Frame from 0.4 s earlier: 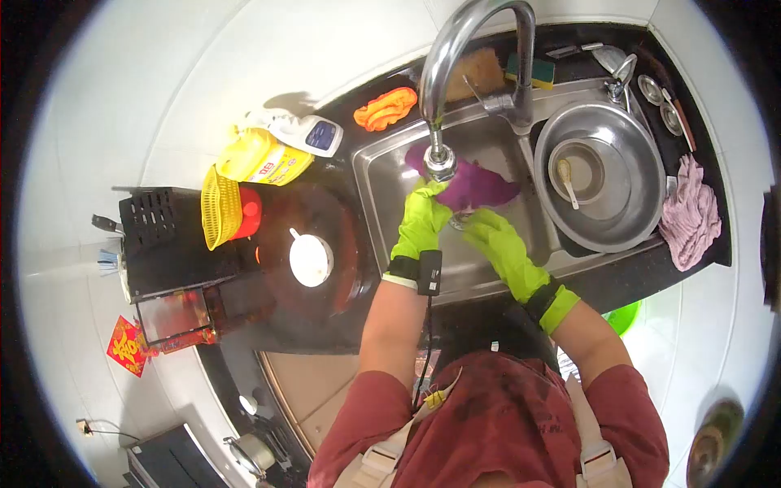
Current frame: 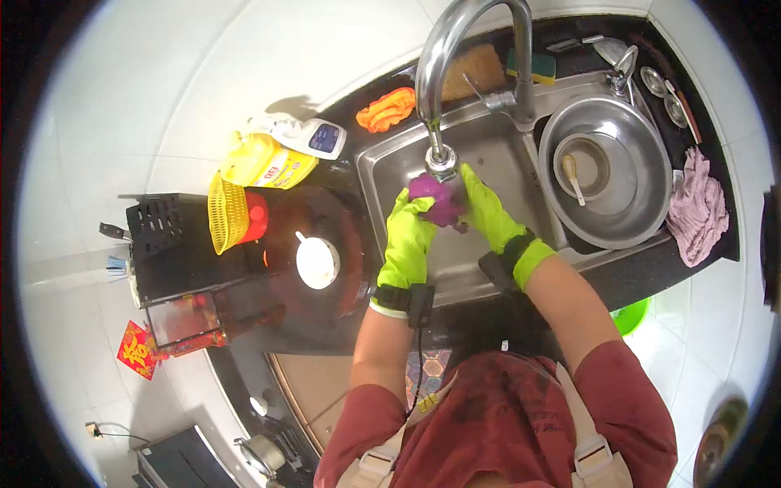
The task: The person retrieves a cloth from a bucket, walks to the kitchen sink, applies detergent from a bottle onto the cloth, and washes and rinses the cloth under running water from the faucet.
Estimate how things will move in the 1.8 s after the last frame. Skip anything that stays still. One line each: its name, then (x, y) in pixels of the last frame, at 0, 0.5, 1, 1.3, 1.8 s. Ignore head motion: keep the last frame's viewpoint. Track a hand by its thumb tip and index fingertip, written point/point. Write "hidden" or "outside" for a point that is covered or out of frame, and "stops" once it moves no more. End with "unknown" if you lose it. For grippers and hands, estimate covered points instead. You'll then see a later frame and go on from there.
purple cloth: (436, 199) (441, 198) (465, 203) (445, 193) hidden
left hand: (431, 197)/(423, 180) (425, 183)/(449, 176) (446, 178)/(459, 172) (416, 165)/(440, 152) (447, 174)/(459, 164)
right hand: (463, 166)/(449, 173) (446, 153)/(436, 153) (446, 159)/(449, 149) (470, 151)/(446, 157) (440, 169)/(449, 146)

